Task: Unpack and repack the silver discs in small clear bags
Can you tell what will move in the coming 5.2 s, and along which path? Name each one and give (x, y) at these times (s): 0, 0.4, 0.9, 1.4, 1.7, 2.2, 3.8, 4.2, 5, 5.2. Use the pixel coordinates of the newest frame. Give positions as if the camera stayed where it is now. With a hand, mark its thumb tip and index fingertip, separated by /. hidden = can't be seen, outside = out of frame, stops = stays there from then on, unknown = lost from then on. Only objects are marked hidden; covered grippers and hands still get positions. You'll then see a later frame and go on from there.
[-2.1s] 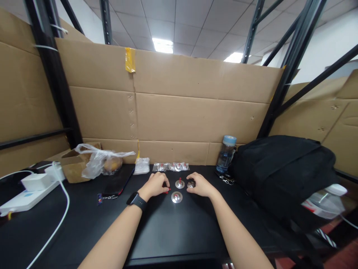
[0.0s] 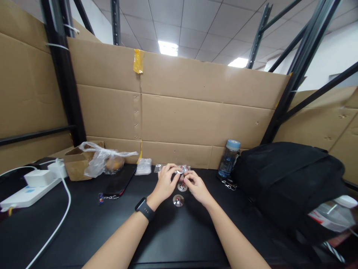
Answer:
silver disc: (178, 200) (178, 200) (178, 200) (178, 200) (178, 200) (178, 200) (182, 178) (183, 180) stops
silver disc: (182, 176) (177, 185) (174, 185) (173, 186) (173, 186) (175, 183) (179, 177) (182, 180) (185, 179) (185, 180)
small red pin: (181, 173) (178, 176) (176, 178) (174, 181) (174, 181) hidden hidden hidden hidden hidden
left hand: (179, 174)/(182, 172) (184, 187)/(184, 186) (175, 181)/(175, 182) (157, 180)/(161, 180) (163, 183)/(165, 183) (173, 184)/(179, 183) (177, 175)/(178, 176) (180, 177)/(180, 179) (147, 173)/(147, 171) (147, 174)/(149, 168)
right hand: (184, 179)/(183, 183) (183, 180)/(183, 185) (186, 186)/(185, 184) (189, 190)/(186, 187) (190, 192)/(187, 184) (186, 189)/(182, 186) (186, 174)/(186, 177) (185, 177)/(185, 176) (182, 182)/(183, 173) (183, 183)/(183, 172)

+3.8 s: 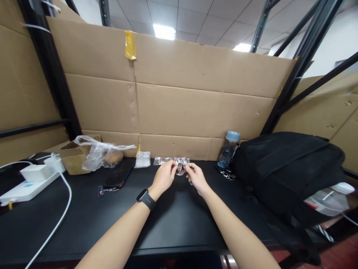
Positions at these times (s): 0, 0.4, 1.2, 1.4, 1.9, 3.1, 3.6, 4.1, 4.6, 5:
silver disc: (181, 170) (182, 171) (184, 171) (184, 171) (187, 168) (189, 185) (184, 185) (180, 185) (178, 183) (178, 180)
silver disc: (178, 169) (180, 171) (184, 171) (184, 171) (187, 168) (189, 185) (184, 185) (180, 185) hidden hidden
small clear bag: hidden hidden (144, 156) (144, 157) (149, 154) (176, 181) (176, 180) (176, 181) (176, 180) (177, 177)
left hand: (176, 167)/(177, 168) (179, 169)/(179, 171) (146, 166)/(146, 164) (146, 166)/(148, 161) (152, 160)/(155, 159) (172, 194)/(181, 195) stops
right hand: (185, 166)/(185, 169) (183, 169)/(184, 168) (181, 174)/(182, 165) (181, 174)/(182, 164) (185, 173)/(186, 163) (187, 191)/(184, 186) (182, 193)/(182, 187) (183, 190)/(182, 189) (182, 187)/(182, 185) (179, 182)/(183, 176)

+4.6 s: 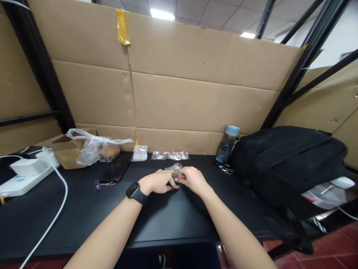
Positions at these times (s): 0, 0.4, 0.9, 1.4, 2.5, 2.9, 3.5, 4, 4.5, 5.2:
silver disc: (176, 177) (176, 174) (176, 171) (178, 172) (177, 167) (176, 173) (177, 169) (177, 169) (179, 166) hidden
small clear bag: (175, 174) (175, 171) (176, 176) (177, 177) (177, 168) (176, 173) (177, 169) (177, 170) (179, 167) (166, 153)
left hand: (170, 188)/(179, 191) (170, 187)/(180, 190) (165, 175)/(172, 174) (170, 177)/(173, 178) (169, 170)/(170, 170) (169, 172)/(173, 169) (172, 171)/(173, 172) (171, 169)/(172, 171) (176, 168)/(175, 167) (165, 154)/(164, 154)
right hand: (181, 181)/(180, 179) (177, 176)/(181, 170) (180, 176)/(181, 169) (178, 176)/(178, 169) (183, 172)/(183, 169) (185, 174)/(179, 174) (181, 172)/(178, 170) (183, 171)/(181, 165) (182, 167)/(183, 164) (191, 166)/(190, 158)

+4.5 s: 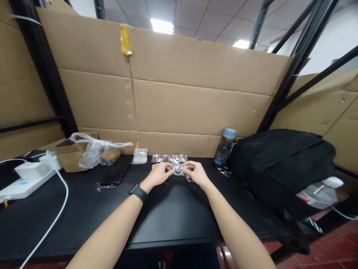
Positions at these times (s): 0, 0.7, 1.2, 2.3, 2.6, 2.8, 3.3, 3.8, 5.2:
silver disc: (190, 179) (190, 179) (190, 176) (180, 168) (177, 164) (178, 168) stops
small clear bag: (178, 170) (166, 156) (159, 158) hidden hidden hidden hidden hidden hidden
left hand: (175, 171)/(174, 170) (165, 157)/(163, 157) (162, 169)/(163, 170) (170, 170)/(172, 170) (174, 167)/(174, 167) (175, 168)/(177, 168) stops
right hand: (181, 170)/(182, 167) (190, 168)/(189, 161) (190, 183)/(187, 172) (179, 175)/(179, 165) (178, 173)/(180, 163) (176, 177)/(179, 165) (175, 176)/(179, 165) (176, 174)/(180, 168) (177, 174)/(179, 169)

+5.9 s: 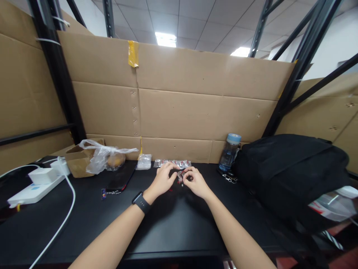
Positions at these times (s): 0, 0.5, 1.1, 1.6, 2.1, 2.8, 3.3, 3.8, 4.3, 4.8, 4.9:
silver disc: (180, 179) (180, 175) (179, 172) (178, 173) (179, 174) (188, 166) (191, 166) (186, 176) (182, 179) (178, 178) (178, 178)
silver disc: (182, 176) (177, 174) (171, 172) (175, 172) (179, 173) (188, 166) (191, 166) (186, 176) (182, 179) (178, 178) (178, 178)
small clear bag: hidden hidden hidden hidden hidden (148, 157) (180, 178) (178, 176) (176, 177) stops
left hand: (178, 174)/(181, 172) (179, 181)/(180, 183) (169, 172)/(170, 173) (175, 171)/(174, 170) (167, 173)/(168, 168) (146, 162)/(147, 162) (177, 185)/(177, 186) (174, 187)/(180, 185) (173, 189)/(178, 188) (174, 191)/(180, 189) (174, 191)/(180, 190)
right hand: (184, 180)/(183, 181) (185, 176)/(183, 176) (182, 172)/(181, 174) (177, 169)/(178, 169) (176, 175)/(176, 166) (186, 168)/(186, 161) (189, 171)/(189, 161) (183, 185)/(182, 173) (179, 186)/(182, 181) (180, 181)/(180, 180) (180, 180)/(182, 178)

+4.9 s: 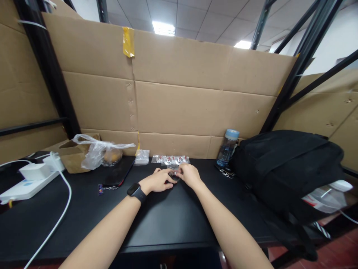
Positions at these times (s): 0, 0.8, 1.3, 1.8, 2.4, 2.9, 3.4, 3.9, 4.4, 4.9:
silver disc: (176, 173) (176, 172) (177, 167) (176, 168) (175, 170) (176, 167) (174, 163) (175, 166) (175, 166) hidden
silver disc: (176, 173) (176, 172) (177, 167) (176, 168) (175, 170) (176, 167) (174, 163) (175, 166) (175, 166) hidden
silver disc: (192, 180) (192, 180) (192, 180) (192, 180) (192, 180) (192, 180) (192, 180) (192, 178) (189, 170) (176, 167)
small clear bag: (174, 173) (176, 176) (177, 167) (177, 172) (175, 170) (176, 167) (174, 163) (175, 166) (175, 166) hidden
small red pin: hidden hidden hidden hidden hidden hidden hidden (165, 178) (168, 168) (174, 167)
left hand: (172, 186)/(177, 185) (171, 177)/(172, 174) (170, 169)/(168, 163) (175, 172)/(174, 173) (171, 169)/(171, 170) (171, 167)/(171, 167) (162, 175)/(165, 174) (164, 175)/(164, 177) (171, 169)/(171, 168) (174, 166)/(175, 167)
right hand: (178, 175)/(179, 173) (182, 177)/(180, 172) (182, 172)/(183, 168) (181, 180)/(178, 175) (180, 169)/(178, 170) (181, 169)/(180, 169) (180, 164)/(180, 164) (192, 184)/(189, 172) (189, 178)/(186, 167) (176, 174)/(179, 164)

